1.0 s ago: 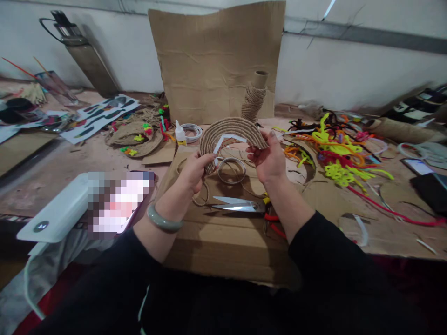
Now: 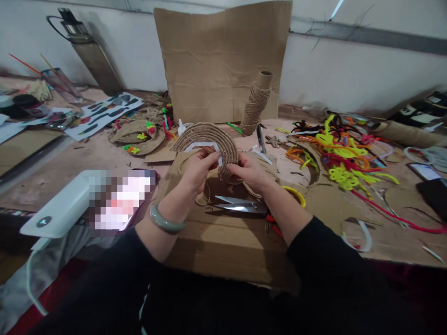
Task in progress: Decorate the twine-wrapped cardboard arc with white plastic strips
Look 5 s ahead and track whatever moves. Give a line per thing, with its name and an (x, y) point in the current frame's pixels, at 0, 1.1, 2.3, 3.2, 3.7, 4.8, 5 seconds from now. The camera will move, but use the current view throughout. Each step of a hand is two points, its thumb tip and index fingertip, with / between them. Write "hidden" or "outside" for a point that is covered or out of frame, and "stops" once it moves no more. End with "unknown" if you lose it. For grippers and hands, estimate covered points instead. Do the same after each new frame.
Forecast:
twine-wrapped cardboard arc with white strip: (215, 133) (224, 127) (233, 124) (222, 129) stops
left hand: (224, 152)/(220, 153) (232, 163)/(230, 167) (226, 159)/(227, 161) (223, 160)/(223, 162) stops
right hand: (224, 167)/(224, 163) (233, 157)/(232, 155) (235, 152)/(234, 155) (228, 162)/(227, 164) (227, 163)/(227, 164) (228, 163)/(229, 168) (228, 164)/(229, 168)

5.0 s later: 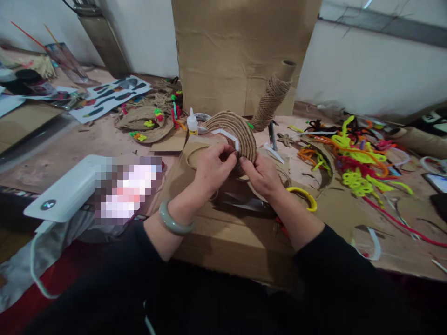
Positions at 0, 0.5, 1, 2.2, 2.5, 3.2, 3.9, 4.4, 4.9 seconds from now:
twine-wrapped cardboard arc with white strip: (236, 123) (236, 124) (235, 126) (235, 127) (235, 127) (242, 124) (241, 137) stops
left hand: (234, 154)/(234, 158) (235, 153)/(232, 157) (233, 155)/(232, 158) (232, 155)/(232, 159) (231, 154)/(231, 158) (233, 153)/(231, 156) (240, 149)/(237, 152) (240, 153)/(237, 155) (233, 145)/(232, 148)

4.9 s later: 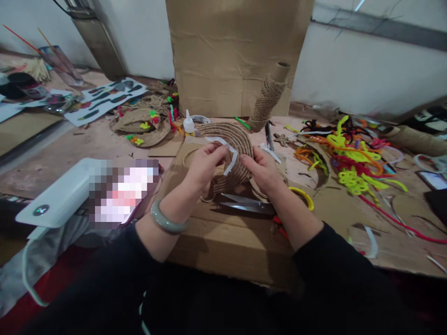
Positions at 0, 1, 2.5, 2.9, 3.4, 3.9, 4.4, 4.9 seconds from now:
twine-wrapped cardboard arc with white strip: (239, 140) (241, 148) (240, 149) (242, 147) (243, 150) (248, 149) (245, 150) (256, 150)
left hand: (229, 146)/(228, 150) (224, 144)/(222, 146) (238, 161)/(237, 162) (236, 155)/(233, 158) (231, 148)/(227, 150) (221, 140)/(220, 141) (228, 143)/(227, 148) (241, 163)/(241, 168)
right hand: (239, 157)/(236, 157) (236, 158)/(234, 156) (240, 156)/(235, 153) (241, 154)/(237, 153) (239, 155)/(237, 152) (244, 152)/(242, 150) (241, 155)/(239, 152) (252, 145)/(252, 143)

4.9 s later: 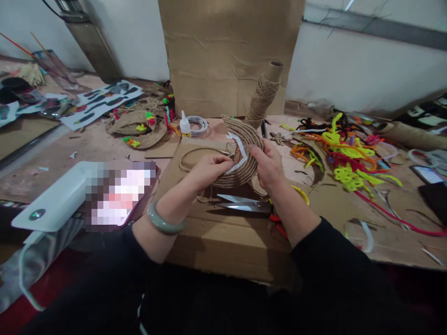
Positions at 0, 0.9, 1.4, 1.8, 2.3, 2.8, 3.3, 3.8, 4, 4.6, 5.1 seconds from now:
twine-wrapped cardboard arc with white strip: (251, 149) (244, 127) (235, 129) (235, 125) (239, 119) (242, 117) (267, 119) (253, 129) (257, 136) (253, 138) (252, 137)
left hand: (237, 163)/(237, 167) (233, 162)/(233, 165) (233, 164)/(230, 169) (234, 161)/(232, 164) (227, 153)/(226, 156) (231, 157)/(231, 159) (230, 149)/(225, 150) (229, 146)/(228, 146) (232, 151)/(232, 150) (233, 161)/(240, 149) (231, 161)/(240, 148)
right hand: (247, 144)/(247, 143) (239, 150)/(240, 145) (235, 156)/(235, 147) (236, 154)/(236, 145) (237, 153)/(240, 145) (237, 153)/(240, 144) (243, 147)/(245, 143) (237, 150)/(239, 163) (240, 153)/(239, 154) (237, 155)/(235, 157) (236, 155)/(234, 157)

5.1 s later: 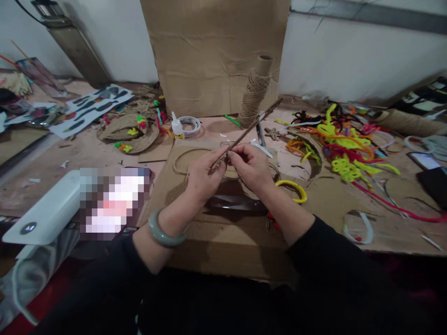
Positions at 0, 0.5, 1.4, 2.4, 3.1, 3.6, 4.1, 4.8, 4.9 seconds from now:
twine-wrapped cardboard arc with white strip: (244, 135) (242, 136) (234, 170) (231, 170) stops
left hand: (224, 161)/(232, 147) (223, 162)/(234, 147) (224, 156)/(224, 155) (226, 160)/(227, 160) (226, 160)/(226, 161) (226, 161)/(227, 161) stops

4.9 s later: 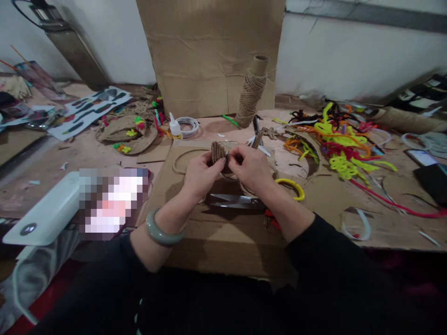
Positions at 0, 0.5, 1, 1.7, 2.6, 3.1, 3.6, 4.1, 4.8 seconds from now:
twine-wrapped cardboard arc with white strip: (228, 171) (227, 170) (227, 171) (227, 169) (227, 169) (226, 167) (227, 166) (227, 164) (225, 158)
left hand: (224, 160)/(227, 158) (223, 160)/(226, 158) (224, 160)/(227, 158) (224, 159)/(226, 156) (224, 158)/(226, 157) (224, 157)/(225, 155) (224, 157)/(224, 155) (219, 153)/(220, 151) (208, 146)/(204, 144)
right hand: (231, 158)/(229, 161) (230, 157)/(226, 158) (231, 158)/(228, 160) (232, 157)/(230, 160) (227, 154)/(228, 158) (232, 154)/(231, 158) (231, 155)/(230, 159) (235, 153)/(235, 158) (253, 135)/(252, 140)

